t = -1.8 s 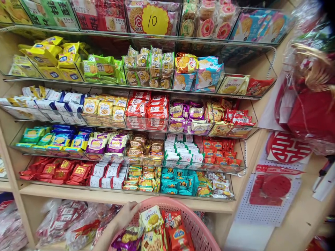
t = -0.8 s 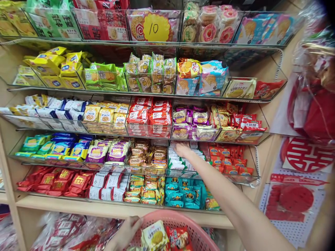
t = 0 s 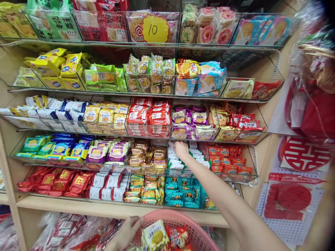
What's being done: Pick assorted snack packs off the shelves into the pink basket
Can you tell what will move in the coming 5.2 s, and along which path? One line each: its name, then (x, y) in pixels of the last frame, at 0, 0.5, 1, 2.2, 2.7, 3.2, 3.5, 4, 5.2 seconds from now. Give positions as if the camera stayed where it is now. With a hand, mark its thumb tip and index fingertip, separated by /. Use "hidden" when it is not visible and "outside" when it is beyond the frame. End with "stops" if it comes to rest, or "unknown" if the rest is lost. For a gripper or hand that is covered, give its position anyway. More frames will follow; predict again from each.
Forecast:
pink plastic basket: (167, 236) (168, 248) outside outside outside outside outside outside outside
white and green snack pack: hidden (179, 152) outside hidden hidden hidden hidden hidden hidden
left hand: (146, 217)/(137, 227) (145, 217)/(137, 228) (146, 219)/(140, 232) (145, 220)/(140, 232) (146, 219)/(139, 230) (146, 218)/(140, 229) (145, 218)/(140, 230) (145, 217)/(145, 227) (144, 218)/(143, 230)
right hand: (176, 146)/(175, 146) (182, 155)/(180, 152) outside/(169, 249) unknown

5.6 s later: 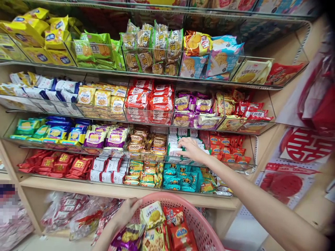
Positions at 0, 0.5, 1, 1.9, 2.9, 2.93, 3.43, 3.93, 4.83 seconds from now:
pink plastic basket: (166, 229) (166, 225) (167, 217) (166, 216) outside outside outside outside outside
white and green snack pack: hidden hidden hidden hidden (149, 227) (147, 231) outside outside outside
right hand: (177, 153)/(179, 150) (177, 151)/(177, 146) (185, 134)/(183, 131) (186, 134)/(180, 129) (151, 229)/(150, 224) (149, 233)/(148, 227) outside unknown

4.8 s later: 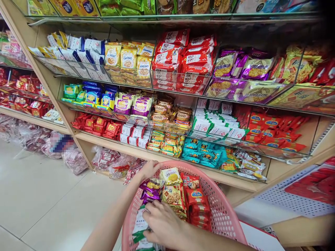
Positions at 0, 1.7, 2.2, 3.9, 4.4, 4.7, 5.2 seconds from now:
pink plastic basket: (181, 218) (180, 221) (182, 222) (185, 230) (185, 227) (182, 203) (185, 184)
white and green snack pack: (141, 223) (138, 226) (145, 228) (142, 235) (142, 233) hidden hidden
right hand: (145, 236)/(146, 221) (136, 219)/(144, 222) (145, 223)/(150, 228) unknown

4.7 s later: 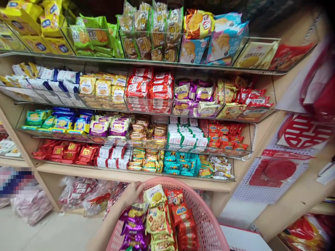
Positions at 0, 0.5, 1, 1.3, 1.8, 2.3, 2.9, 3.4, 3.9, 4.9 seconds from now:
pink plastic basket: (167, 223) (169, 201) (172, 196) (172, 198) (173, 199) (171, 200) (168, 226) (169, 236) (169, 237) (169, 211)
white and green snack pack: hidden hidden hidden hidden hidden hidden (174, 182) (131, 245) outside hidden
left hand: (146, 183)/(144, 192) (146, 182)/(147, 187) (146, 182)/(147, 185) (147, 182)/(148, 184) (147, 182)/(148, 183) (147, 182)/(147, 186) (147, 183)/(146, 190) (146, 184)/(144, 191) (146, 184)/(144, 191) (146, 183)/(146, 188)

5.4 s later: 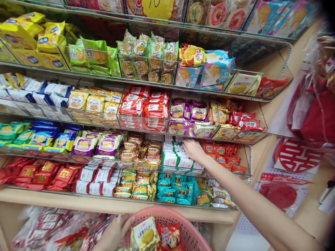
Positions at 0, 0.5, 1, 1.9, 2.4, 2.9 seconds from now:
pink plastic basket: (163, 234) (160, 227) (159, 226) (156, 248) outside outside
white and green snack pack: hidden hidden hidden (188, 181) outside outside
left hand: (134, 216)/(136, 221) (134, 216)/(136, 219) (133, 216)/(137, 219) (134, 217)/(133, 226) (134, 220)/(131, 229) (134, 220)/(130, 230)
right hand: (184, 145)/(182, 142) (185, 140)/(181, 135) (186, 138)/(179, 131) (189, 185)/(187, 177) outside outside

